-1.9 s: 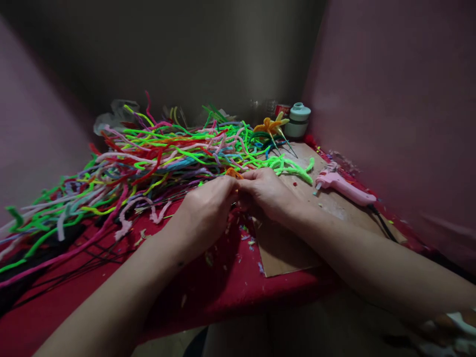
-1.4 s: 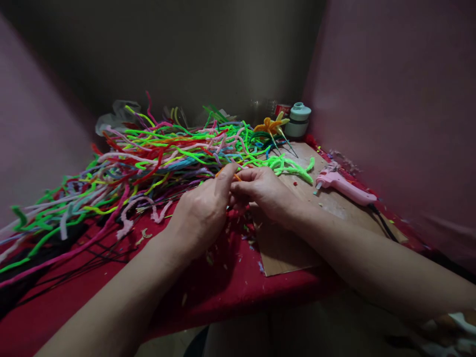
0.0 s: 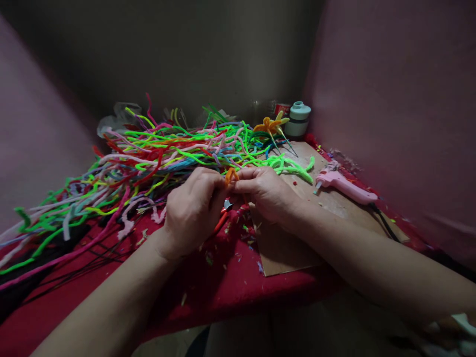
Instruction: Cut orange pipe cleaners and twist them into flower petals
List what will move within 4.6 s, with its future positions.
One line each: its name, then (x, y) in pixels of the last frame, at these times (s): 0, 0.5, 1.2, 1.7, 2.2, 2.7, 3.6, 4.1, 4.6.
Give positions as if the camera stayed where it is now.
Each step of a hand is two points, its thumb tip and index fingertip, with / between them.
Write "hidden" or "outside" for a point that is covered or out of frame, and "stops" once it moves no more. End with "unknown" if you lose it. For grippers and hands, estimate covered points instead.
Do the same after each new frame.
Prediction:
orange pipe cleaner: (231, 177) (231, 176) (236, 167) (235, 172) (235, 176) (238, 172) (232, 178) (232, 180) (229, 186)
left hand: (225, 188)/(223, 192) (226, 188)/(220, 190) (236, 188)/(232, 180) (227, 189)/(231, 174) (236, 203)/(240, 175) (225, 189)/(230, 188) (221, 202)/(223, 198) (228, 196)/(225, 193) (228, 198)/(228, 195)
right hand: (228, 190)/(230, 189) (227, 194)/(228, 193) (230, 179)/(235, 180) (231, 182)/(234, 184) (232, 187)/(232, 183) (238, 181)/(241, 177) (236, 181)/(238, 180) (232, 189)/(230, 188) (229, 176)/(233, 187)

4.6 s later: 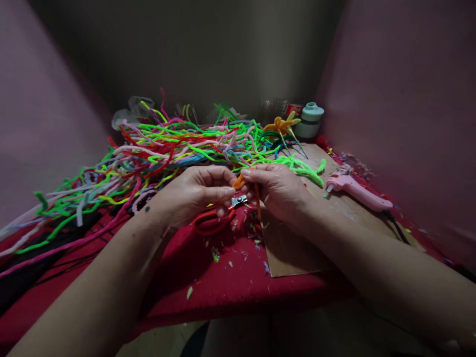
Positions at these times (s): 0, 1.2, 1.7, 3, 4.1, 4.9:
orange pipe cleaner: (240, 182) (237, 164) (240, 167) (241, 178) (237, 170) (231, 177)
left hand: (239, 195)/(239, 191) (235, 187)/(235, 181) (238, 185)/(239, 181) (235, 202)/(236, 203) (240, 185)/(234, 179) (239, 182)/(237, 184)
right hand: (241, 172)/(244, 184) (241, 170)/(247, 174) (238, 175)/(242, 184) (238, 179)/(243, 183) (233, 178)/(239, 187) (229, 194)/(244, 206)

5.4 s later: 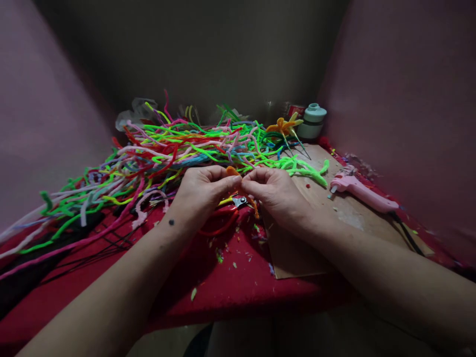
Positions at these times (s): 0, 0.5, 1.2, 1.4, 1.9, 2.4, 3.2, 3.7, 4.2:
orange pipe cleaner: (233, 173) (236, 177) (234, 174) (233, 177) (234, 181) (234, 178) (239, 184) (240, 179) (242, 171)
left hand: (243, 180)/(237, 189) (243, 182)/(237, 196) (243, 182)/(236, 187) (240, 190)/(239, 191) (238, 194)/(229, 194) (237, 191)/(239, 189) (236, 174)/(237, 177) (243, 179)/(238, 187) (246, 176)/(240, 179)
right hand: (241, 186)/(245, 193) (248, 189)/(249, 195) (235, 185)/(242, 192) (239, 185)/(240, 188) (239, 187)/(235, 189) (237, 188)/(242, 193) (239, 193)/(241, 199) (231, 195)/(239, 200) (236, 190)/(243, 190)

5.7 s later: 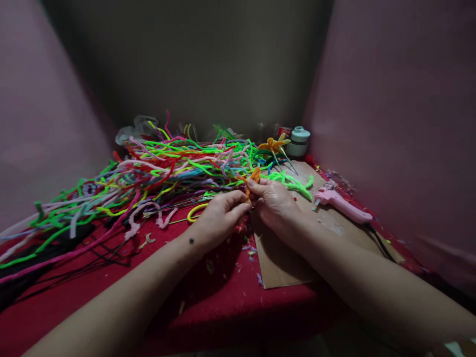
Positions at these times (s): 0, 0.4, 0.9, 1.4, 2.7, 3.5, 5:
orange pipe cleaner: (254, 179) (255, 173) (235, 185) (229, 185) (235, 186) (227, 191) (233, 187)
left hand: (256, 204)/(250, 214) (232, 183)/(228, 188) (236, 189)/(235, 187) (236, 190)/(233, 192) (238, 194)/(234, 192) (230, 200)/(230, 204) (238, 197)/(236, 196)
right hand: (244, 182)/(252, 187) (247, 175)/(254, 178) (230, 199)/(235, 205) (231, 197)/(237, 212) (237, 189)/(237, 196) (229, 196)/(233, 200) (233, 196)/(239, 200)

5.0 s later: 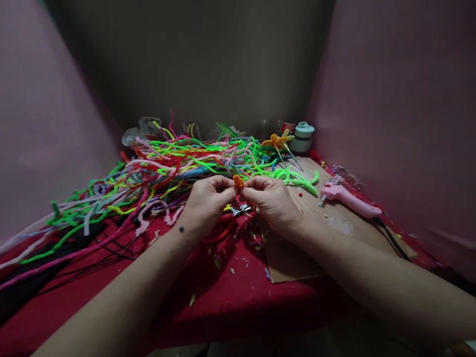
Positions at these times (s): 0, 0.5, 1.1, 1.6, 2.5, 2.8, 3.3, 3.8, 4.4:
left hand: (243, 193)/(242, 192) (243, 188)/(242, 184) (243, 191)/(238, 192) (238, 184)/(237, 189) (242, 194)/(238, 196) (239, 195)/(238, 196) (241, 198)/(240, 194) (245, 188)/(244, 185) (245, 190)/(248, 191)
right hand: (239, 191)/(244, 196) (239, 194)/(242, 200) (234, 197)/(240, 205) (237, 199)/(241, 202) (238, 200)/(243, 196) (236, 204)/(241, 195) (236, 201)/(245, 193) (235, 200)/(245, 195) (232, 199)/(242, 206)

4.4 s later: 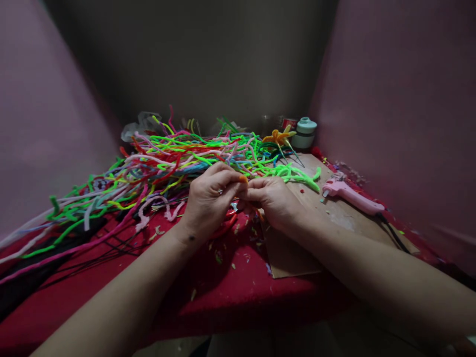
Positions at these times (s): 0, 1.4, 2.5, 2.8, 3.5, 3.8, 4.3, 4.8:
orange pipe cleaner: (244, 180) (248, 180) (245, 179) (247, 181) (246, 180) (240, 182) (250, 179) (257, 177)
left hand: (246, 185)/(250, 186) (241, 185)/(240, 194) (244, 189)/(243, 186) (244, 188)/(246, 196) (238, 188)/(238, 198) (227, 181)/(232, 176) (244, 195)/(241, 205) (239, 193)/(239, 199)
right hand: (233, 194)/(244, 201) (243, 185)/(251, 185) (244, 189)/(251, 192) (245, 188)/(256, 189) (244, 187)/(259, 190) (248, 181)/(258, 183) (245, 186)/(253, 193) (240, 182)/(246, 189)

